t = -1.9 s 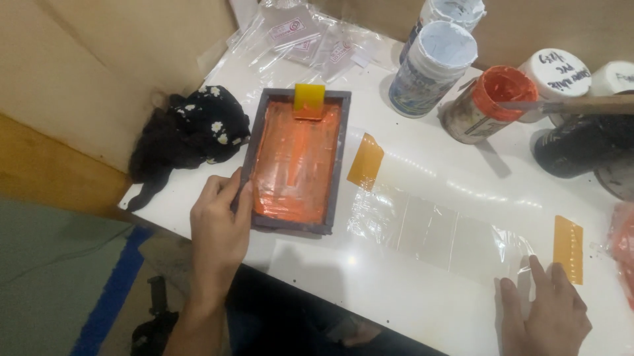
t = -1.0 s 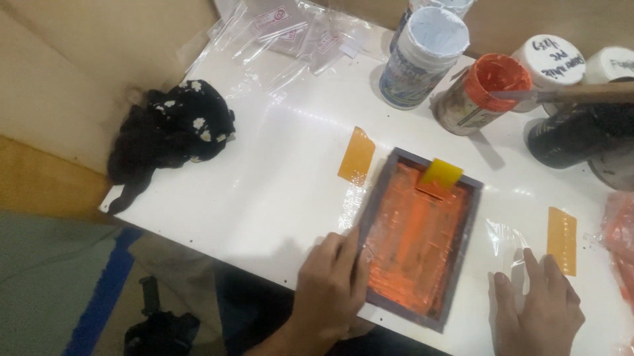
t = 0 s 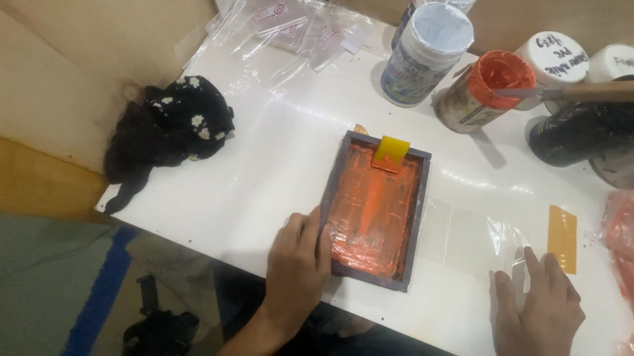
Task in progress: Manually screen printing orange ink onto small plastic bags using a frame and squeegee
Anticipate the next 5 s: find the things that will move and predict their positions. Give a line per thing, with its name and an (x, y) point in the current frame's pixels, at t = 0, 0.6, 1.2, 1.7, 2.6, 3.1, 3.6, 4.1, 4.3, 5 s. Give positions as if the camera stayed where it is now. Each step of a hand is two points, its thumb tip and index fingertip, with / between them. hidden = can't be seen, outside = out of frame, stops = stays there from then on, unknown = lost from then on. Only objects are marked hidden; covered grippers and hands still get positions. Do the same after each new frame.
dark screen printing frame: (373, 211) (371, 212) (361, 204) stops
yellow squeegee: (390, 154) (390, 154) (383, 157) (375, 161) (350, 216) (363, 186) (350, 240) (345, 228) (373, 222) (354, 219)
left hand: (325, 231)/(321, 209) (332, 234)/(317, 196) (379, 280)/(329, 189) (378, 278)/(327, 188) (387, 279)/(325, 185) (378, 278)/(328, 188) (380, 278)/(327, 187) (378, 278)/(330, 189) (380, 285)/(327, 187) (380, 287)/(327, 187)
right hand: (504, 276)/(530, 252) (497, 274)/(523, 260) (393, 164)/(392, 149) (389, 172)/(387, 162) (369, 245)/(361, 213) (384, 204)/(371, 188) (370, 257)/(359, 230) (366, 252)/(358, 226) (389, 250)/(375, 222) (373, 237)/(367, 220)

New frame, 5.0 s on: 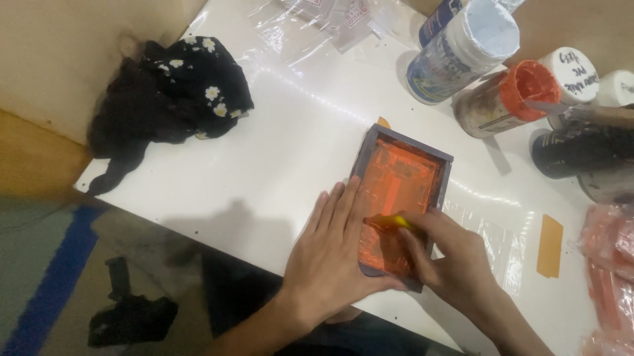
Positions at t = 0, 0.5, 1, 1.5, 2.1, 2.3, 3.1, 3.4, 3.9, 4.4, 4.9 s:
dark screen printing frame: (395, 205) (395, 201) (396, 198) (402, 199) (399, 197) (400, 199) (400, 194) (402, 194) (398, 205) (404, 206) (408, 210)
yellow squeegee: (390, 222) (381, 233) (365, 250) (380, 247) (383, 249) (388, 244) (393, 256) (408, 235) (405, 150) (440, 163) (426, 147)
left hand: (409, 291)/(363, 185) (402, 286)/(364, 184) (389, 274)/(361, 182) (404, 286)/(358, 179) (401, 285)/(355, 178) (399, 287)/(356, 179) (403, 283)/(361, 180) (404, 283)/(364, 183) (402, 289)/(362, 181) (406, 289)/(363, 181) (411, 290)/(370, 189)
right hand: (402, 240)/(396, 221) (390, 246)/(380, 233) (373, 260)/(356, 244) (386, 243)/(371, 243) (388, 261)/(369, 248) (395, 249)/(381, 248) (401, 283)/(397, 252) (417, 249)/(411, 238) (412, 165)/(400, 151) (445, 172)/(435, 164) (439, 146)/(446, 109)

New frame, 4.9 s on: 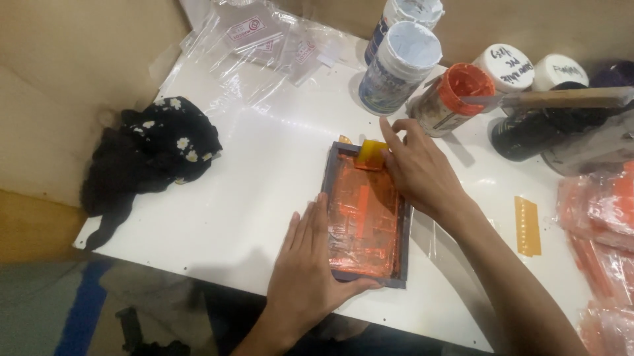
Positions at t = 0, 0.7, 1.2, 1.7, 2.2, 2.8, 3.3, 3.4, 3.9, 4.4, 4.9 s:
dark screen printing frame: (364, 214) (367, 215) (301, 176) (420, 231) (417, 229) (417, 231) (408, 224) stops
yellow squeegee: (371, 155) (425, 175) (425, 175) (425, 175) (425, 175) (409, 175) (412, 193) (407, 194) (409, 212) (400, 257) (406, 199)
left hand: (381, 287)/(324, 201) (327, 223)/(319, 199) (263, 200)/(253, 179) (376, 236)/(372, 213) (379, 237)/(375, 217) (428, 299)/(387, 217) (425, 297)/(375, 209) stops
right hand: (385, 152)/(385, 119) (438, 196)/(423, 179) (451, 197)/(433, 178) (481, 207)/(470, 184) (461, 212)/(453, 187) (408, 174)/(407, 145) (424, 205)/(413, 192) (419, 209)/(406, 193) (423, 227)/(412, 211) (414, 269)/(402, 247) (418, 214)/(410, 200)

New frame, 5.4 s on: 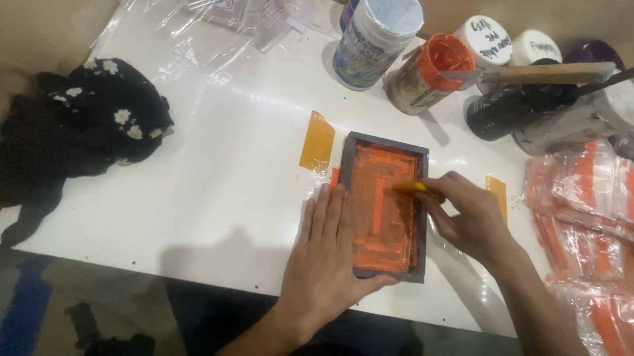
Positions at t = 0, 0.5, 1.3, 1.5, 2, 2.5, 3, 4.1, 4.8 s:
dark screen printing frame: (383, 207) (381, 206) (384, 207) (382, 211) (382, 207) (392, 215) (394, 214) (438, 202) (479, 193)
yellow squeegee: (409, 188) (395, 250) (403, 217) (400, 173) (384, 240) (389, 151) (425, 156) stops
left hand: (398, 282)/(348, 194) (398, 281)/(346, 194) (399, 283)/(351, 195) (398, 283)/(348, 195) (397, 281)/(349, 195) (401, 281)/(352, 196) (352, 229)/(335, 241) (384, 221)/(361, 234) (309, 212)/(313, 193)
right hand: (420, 204)/(412, 189) (411, 263)/(398, 239) (407, 228)/(400, 214) (407, 186)/(403, 171) (396, 245)/(383, 230) (402, 152)/(409, 117) (461, 182)/(447, 165) (475, 204)/(464, 176) (513, 197)/(506, 190)

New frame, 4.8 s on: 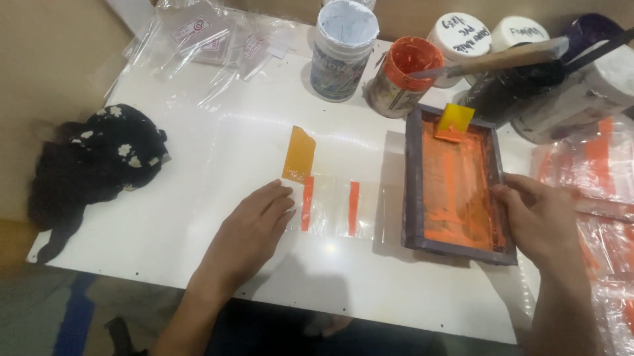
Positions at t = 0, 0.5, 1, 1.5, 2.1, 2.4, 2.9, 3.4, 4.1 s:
dark screen printing frame: (458, 185) (403, 211) (399, 210) (399, 210) (402, 210) (402, 210) (400, 210) (397, 206) (396, 204)
yellow squeegee: (454, 123) (454, 123) (454, 123) (454, 123) (454, 123) (402, 155) (408, 176) (399, 222) (397, 238)
left hand: (286, 216)/(291, 199) (272, 209)/(277, 196) (273, 209)/(278, 197) (323, 232)/(318, 201) (280, 216)/(275, 188) (376, 263)/(359, 214) (409, 274)/(367, 202) (412, 281)/(366, 201) (410, 280)/(366, 201)
right hand: (500, 187)/(495, 181) (447, 212)/(451, 199) (441, 212)/(446, 194) (438, 204)/(455, 181) (443, 167)/(444, 145) (417, 161)/(412, 133) (424, 184)/(422, 171) (415, 250)/(404, 216) (417, 270)/(403, 234)

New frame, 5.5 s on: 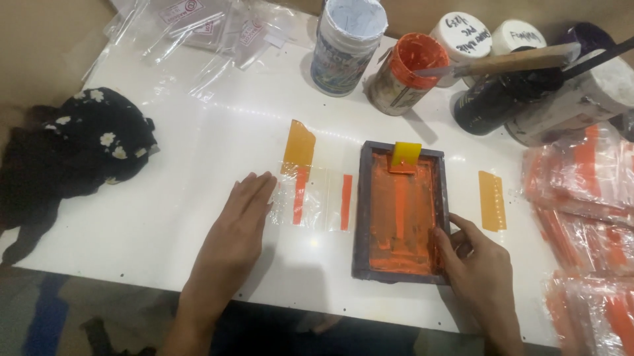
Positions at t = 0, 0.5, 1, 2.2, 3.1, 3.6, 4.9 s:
dark screen printing frame: (401, 213) (423, 216) (506, 217) (426, 204) stops
yellow squeegee: (404, 157) (404, 157) (404, 157) (404, 157) (404, 157) (404, 157) (443, 166)
strip of clear plastic bags: (327, 200) (341, 203) (363, 208) (343, 196) stops
left hand: (269, 218)/(273, 185) (266, 217)/(277, 190) (261, 216)/(268, 185) (265, 212)/(269, 187) (265, 213)/(268, 185) (261, 212)/(269, 185) (431, 272)/(400, 222)
right hand: (437, 233)/(446, 218) (457, 234)/(455, 223) (540, 245)/(544, 236) (464, 216)/(465, 204) (464, 216)/(466, 203) (474, 184)/(482, 162) (446, 176)/(444, 162)

